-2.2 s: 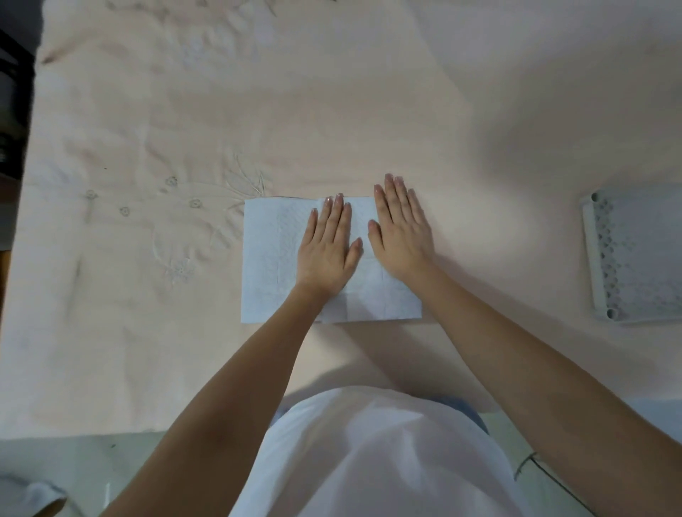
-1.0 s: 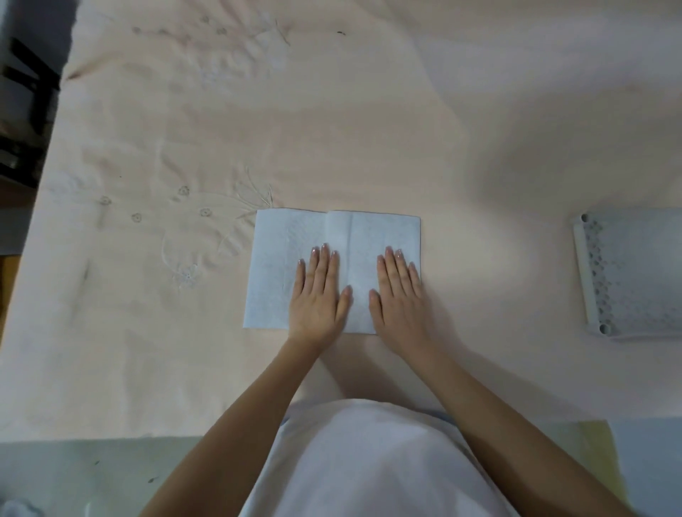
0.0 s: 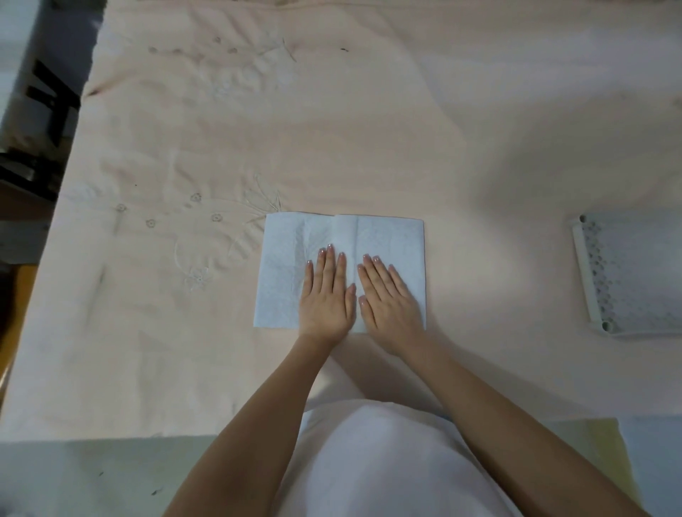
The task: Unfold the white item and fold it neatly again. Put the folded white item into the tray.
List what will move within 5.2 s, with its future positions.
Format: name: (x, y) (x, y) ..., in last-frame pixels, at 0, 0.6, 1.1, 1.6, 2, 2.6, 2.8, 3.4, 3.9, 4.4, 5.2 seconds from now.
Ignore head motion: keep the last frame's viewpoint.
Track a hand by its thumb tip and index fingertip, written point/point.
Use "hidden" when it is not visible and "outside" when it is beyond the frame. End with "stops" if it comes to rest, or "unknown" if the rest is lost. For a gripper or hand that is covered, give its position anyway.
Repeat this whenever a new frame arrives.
folded white cloth: (342, 272) (342, 273) (346, 268) (355, 283) (360, 299) (356, 297) (367, 297) (492, 333) (656, 434) outside outside
left hand: (349, 282)/(336, 259) (257, 259)/(243, 251) (280, 261)/(276, 270) (264, 275)/(282, 277) (296, 300)/(286, 291) (292, 297)/(291, 283) (298, 292)/(300, 275) (425, 291)/(434, 272) (586, 370)/(592, 345) outside outside
right hand: (367, 290)/(368, 266) (419, 261)/(426, 257) (414, 254)/(410, 256) (433, 269)/(428, 267) (421, 286)/(420, 284) (415, 298)/(412, 287) (429, 302)/(426, 291) (563, 370)/(563, 353) outside outside outside

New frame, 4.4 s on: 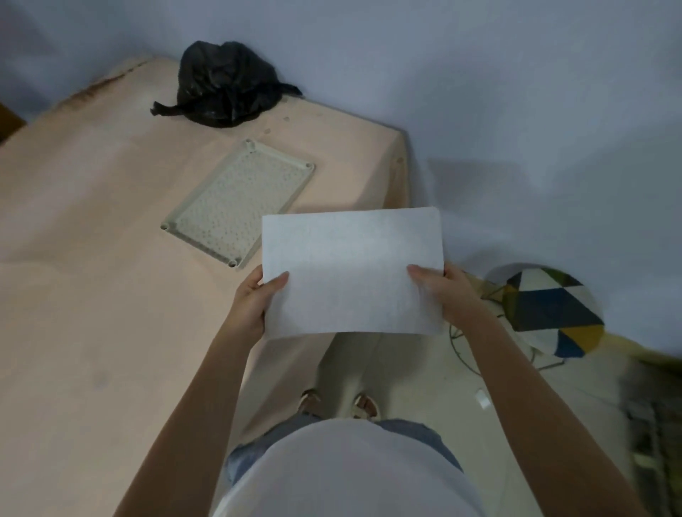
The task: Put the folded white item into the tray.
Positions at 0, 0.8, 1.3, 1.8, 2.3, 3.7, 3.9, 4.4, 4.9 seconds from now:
folded white cloth: (353, 273) (379, 208) (307, 175) (258, 176) (250, 188) (248, 201) stops
left hand: (288, 275)/(288, 260) (325, 195)/(329, 184) (256, 178)/(255, 173) (220, 206)/(214, 208) (217, 222)/(210, 223) (244, 195)/(227, 203) (243, 194)/(223, 199) (229, 203)/(213, 212) (232, 207)/(210, 212)
right hand: (407, 265)/(407, 260) (431, 209)/(431, 209) (347, 155)/(351, 156) (275, 138)/(273, 138) (264, 150)/(257, 151) (262, 164)/(259, 167) (261, 166)/(260, 168) (260, 164)/(258, 166) (257, 161)/(258, 158)

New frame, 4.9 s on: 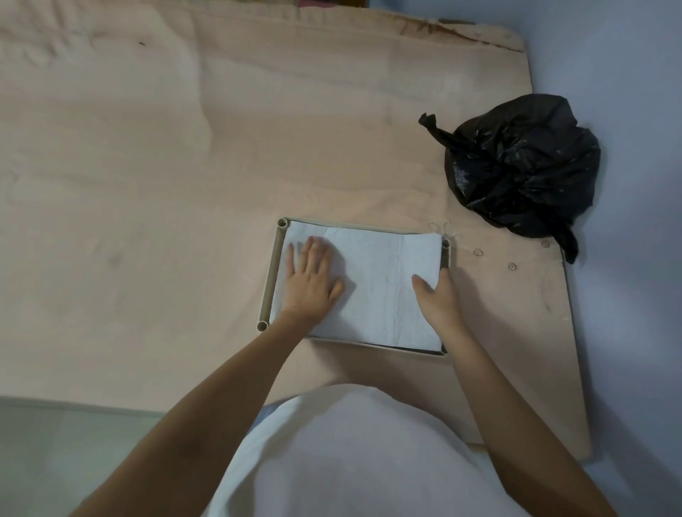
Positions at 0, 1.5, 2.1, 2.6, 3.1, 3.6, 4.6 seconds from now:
left hand: (339, 278)/(328, 252) (325, 262)/(310, 236) (328, 259)/(313, 233) (330, 331)/(331, 284) (300, 335)/(298, 293) (311, 313)/(303, 292) (321, 309)/(305, 272)
right hand: (415, 275)/(426, 267) (388, 272)/(405, 250) (400, 269)/(422, 246) (366, 336)/(377, 272) (402, 344)/(407, 281) (397, 316)/(407, 282) (419, 311)/(430, 278)

